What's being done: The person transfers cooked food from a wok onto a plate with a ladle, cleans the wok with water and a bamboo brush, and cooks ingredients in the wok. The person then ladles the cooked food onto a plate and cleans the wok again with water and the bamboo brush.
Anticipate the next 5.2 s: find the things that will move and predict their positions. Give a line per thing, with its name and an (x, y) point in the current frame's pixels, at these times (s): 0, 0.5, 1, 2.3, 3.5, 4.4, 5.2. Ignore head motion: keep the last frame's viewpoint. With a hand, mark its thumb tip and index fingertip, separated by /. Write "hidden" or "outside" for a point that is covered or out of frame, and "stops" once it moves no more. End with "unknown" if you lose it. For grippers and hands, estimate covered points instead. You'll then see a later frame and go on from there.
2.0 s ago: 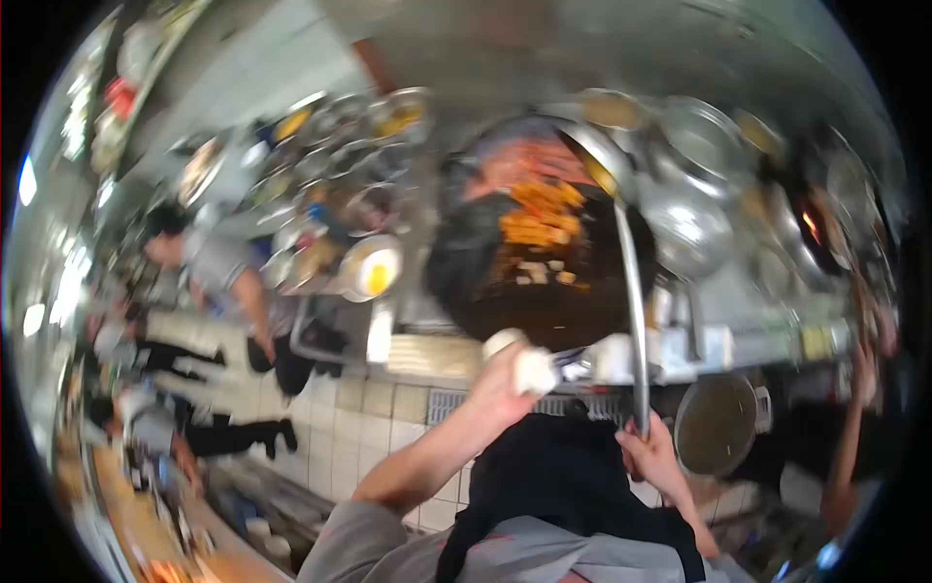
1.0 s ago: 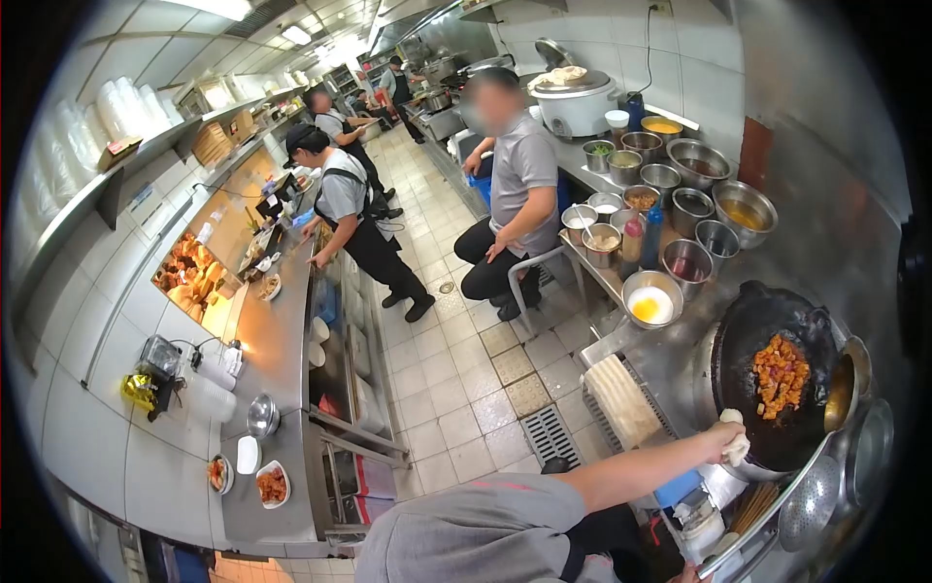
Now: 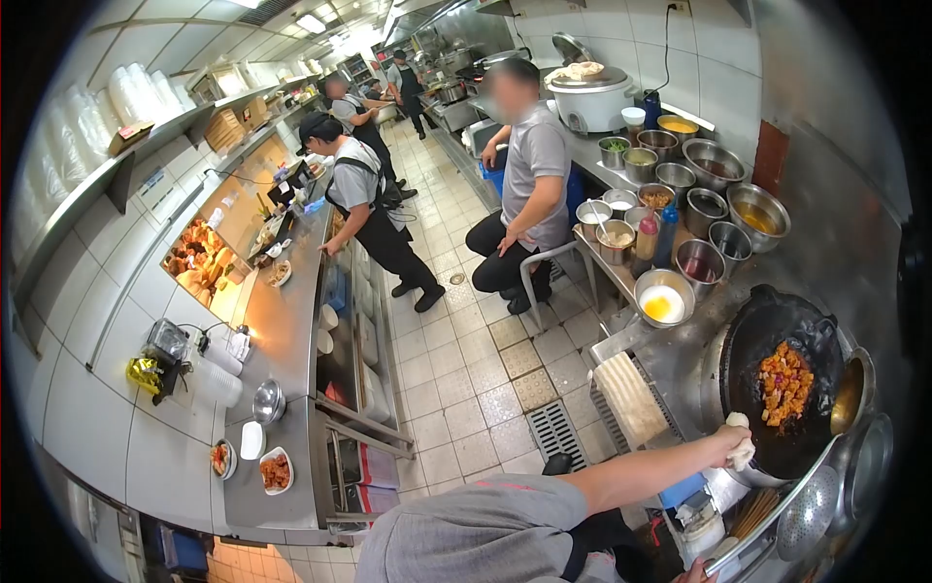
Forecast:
large black wok: (782, 389) (780, 386) (782, 435) (780, 370) (759, 399) (754, 418) (777, 406)
long steel ladle with wooden grip: (810, 475) (797, 483) (785, 493) (760, 233) (778, 457) (781, 472) (787, 475)
rolled white cloth: (740, 442) (736, 439) (720, 473) (716, 414) (688, 432) (659, 442) (696, 425)
left hand: (750, 432)/(749, 435) (746, 443)/(746, 446) (740, 457)/(739, 460) (725, 415)/(726, 411) (698, 426)/(699, 429) (678, 440)/(683, 440) (704, 425)/(706, 426)
right hand: (698, 559)/(706, 556) (696, 560)/(705, 554) (690, 578)/outside (750, 267)/(754, 274) (670, 526)/(699, 521) (660, 546)/(691, 539) (676, 542)/(705, 536)

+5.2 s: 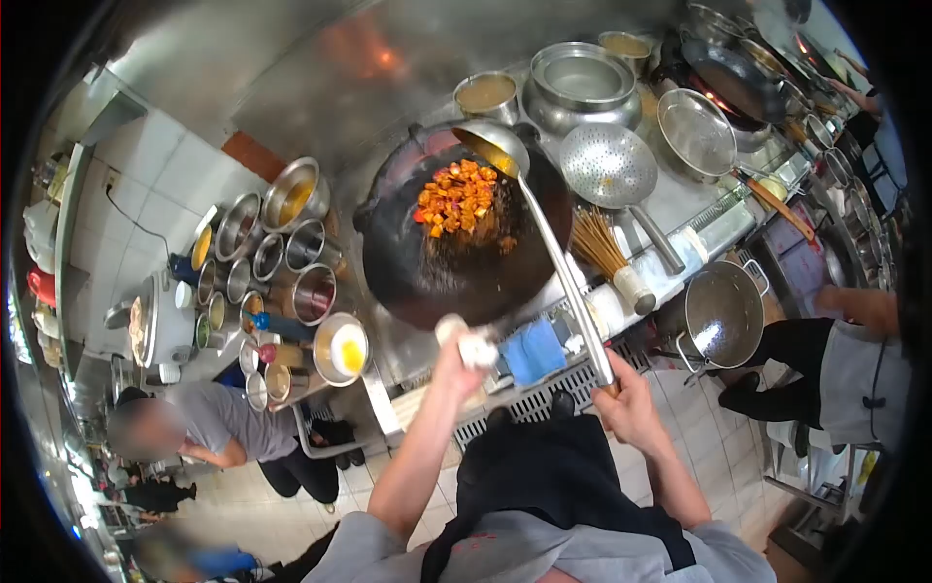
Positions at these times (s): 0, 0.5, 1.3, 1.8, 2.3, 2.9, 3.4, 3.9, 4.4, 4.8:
large black wok: (466, 233) (422, 257) (477, 461) outside outside outside hidden hidden hidden hidden
long steel ladle with wooden grip: (548, 236) (514, 307) (463, 556) outside outside outside outside outside outside outside
rolled white cloth: (467, 343) (407, 356) (367, 486) outside outside outside outside outside stops
left hand: (469, 334)/(471, 328) (411, 352)/(413, 344) (375, 488)/(382, 482) outside outside outside outside outside stops
right hand: (597, 391)/(598, 347) (502, 402)/(521, 364) outside/(442, 578) outside outside outside outside outside outside outside

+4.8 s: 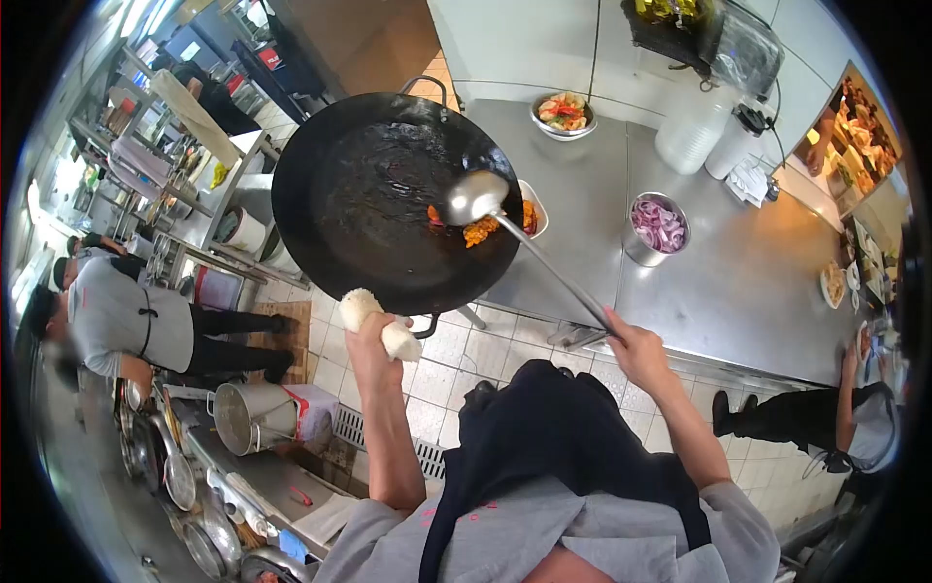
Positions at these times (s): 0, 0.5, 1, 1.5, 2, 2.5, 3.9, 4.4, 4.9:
large black wok: (396, 204) (395, 205) (362, 190) (374, 204) (341, 240) (297, 466) outside stops
long steel ladle with wooden grip: (542, 259) (545, 259) (572, 274) (530, 231) (580, 263) (587, 248) outside (241, 581) (167, 554)
rolled white cloth: (382, 325) (380, 326) (379, 296) (361, 333) (350, 357) (334, 579) outside outside hidden
left hand: (386, 316)/(380, 305) (383, 313)/(377, 306) (386, 283)/(356, 274) (365, 320)/(356, 312) (350, 341)/(339, 337) (318, 564)/(319, 565) outside outside/(328, 582) (332, 555)/(353, 563)
right hand: (613, 341)/(610, 309) (619, 337)/(614, 307) (643, 341)/(640, 312) (631, 305)/(624, 269) (678, 339)/(672, 306) (623, 350)/(616, 331) outside (216, 579)/(215, 576) (168, 557)/(167, 557)

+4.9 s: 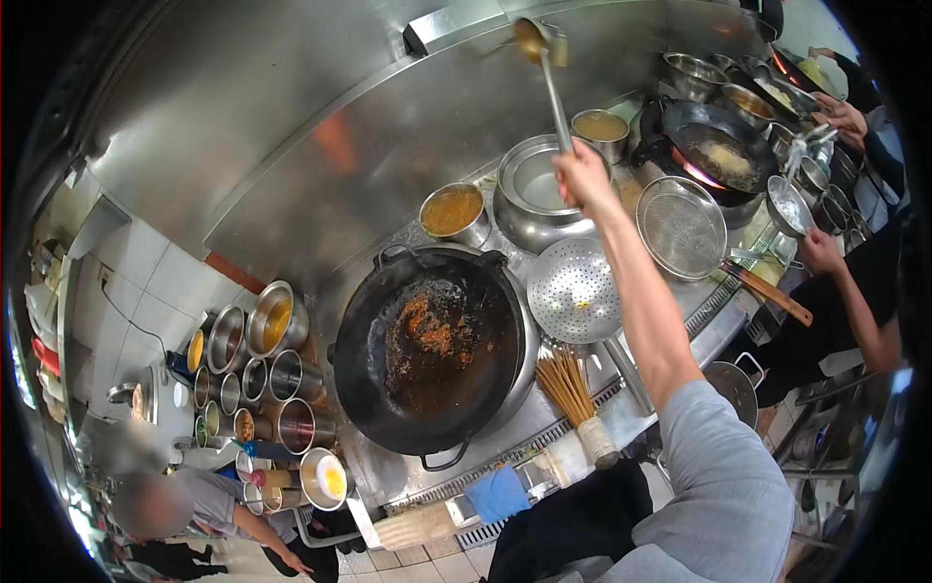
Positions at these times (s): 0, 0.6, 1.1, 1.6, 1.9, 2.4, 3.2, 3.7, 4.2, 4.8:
long steel ladle with wooden grip: (555, 105) (584, 224) (572, 341) (609, 251) (595, 225) (571, 322) (596, 382) (596, 382) (596, 382) (606, 381)
rolled white cloth: hidden hidden outside outside outside (468, 570) outside hidden hidden (491, 582)
left hand: (462, 560)/(443, 559) (471, 576)/(450, 575) outside outside outside (484, 571)/(463, 566) outside/(461, 579) (501, 579)/(475, 573) (507, 570)/(478, 564) (504, 573)/(471, 571)
right hand: (555, 161)/(556, 147) (601, 256)/(610, 267) (624, 445)/(601, 447) (623, 362)/(617, 327) (604, 272)/(612, 277) (648, 403)/(633, 397) (730, 367)/(734, 367) (725, 349)/(727, 349) (720, 349)/(722, 350) (627, 466)/(626, 463)

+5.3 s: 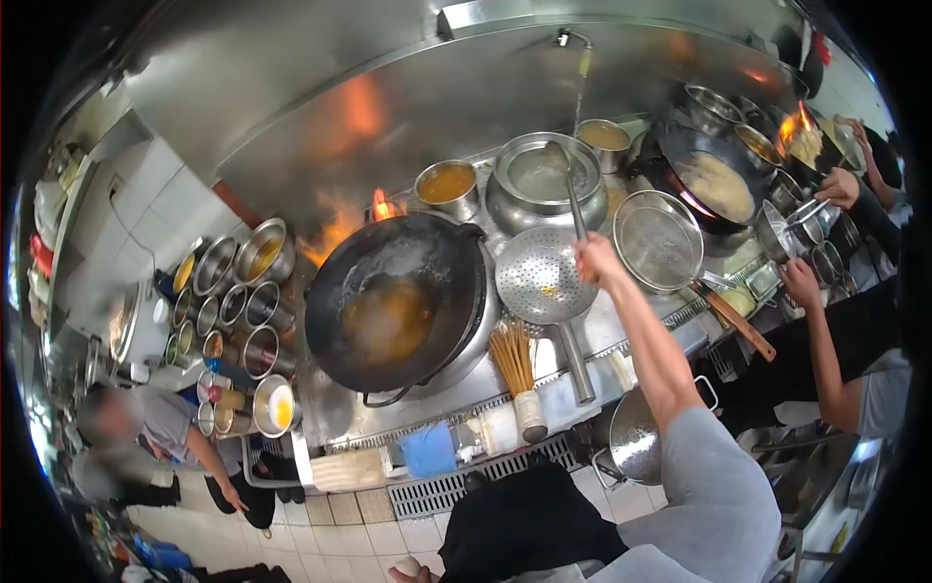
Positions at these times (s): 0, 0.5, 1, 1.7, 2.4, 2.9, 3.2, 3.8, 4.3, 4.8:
long steel ladle with wooden grip: (574, 208) (525, 276) (548, 348) (557, 378) stops
rolled white cloth: (409, 568) (377, 504) (366, 508) (334, 522) (326, 525) (335, 521) (346, 508) (320, 511) (331, 549) (330, 545)
bamboo wok brush: (518, 380) (518, 380) (518, 380) (518, 380) (518, 380) (518, 380) (518, 380) (469, 346) (367, 320) (383, 330)
left hand: (420, 560)/(388, 560) (384, 500)/(372, 489) (369, 505)/(362, 494) (339, 518)/(329, 506) (332, 520)/(323, 508) (341, 521)/(331, 505) (349, 507)/(345, 495) (321, 508)/(315, 497) (331, 545)/(326, 538) (328, 541)/(323, 534)
right hand: (576, 241)/(575, 244) (572, 340)/(538, 333) (550, 460)/(562, 419) (519, 446)/(520, 438) (524, 443)/(523, 437) (522, 448)/(528, 446) (513, 459)/(527, 442) (464, 441)/(484, 404) (366, 351)/(368, 332) (387, 363)/(385, 341)

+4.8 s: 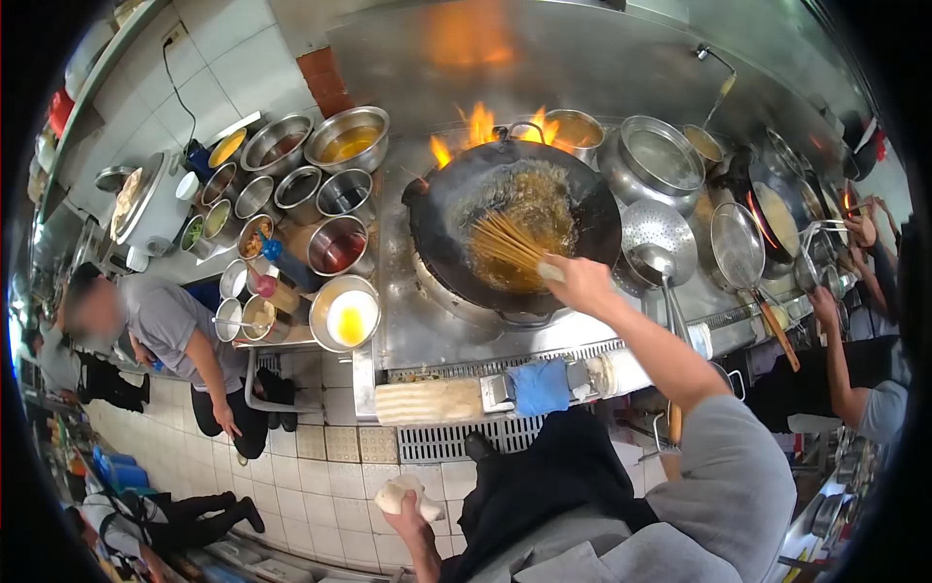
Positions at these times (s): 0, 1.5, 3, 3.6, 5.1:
rolled white cloth: (408, 497) (429, 505) (438, 536) (446, 515) (496, 317)
bamboo wok brush: (521, 249) (564, 236) (522, 231) (594, 227) (549, 317)
left hand: (409, 493)/(395, 484) (432, 499)/(417, 489) (439, 528)/(417, 528) (445, 512)/(435, 501) (508, 312)/(500, 297)
right hand: (552, 280)/(550, 258) (600, 254)/(604, 248) (547, 266)/(548, 245) (629, 246)/(630, 228) (606, 380)/(606, 355)

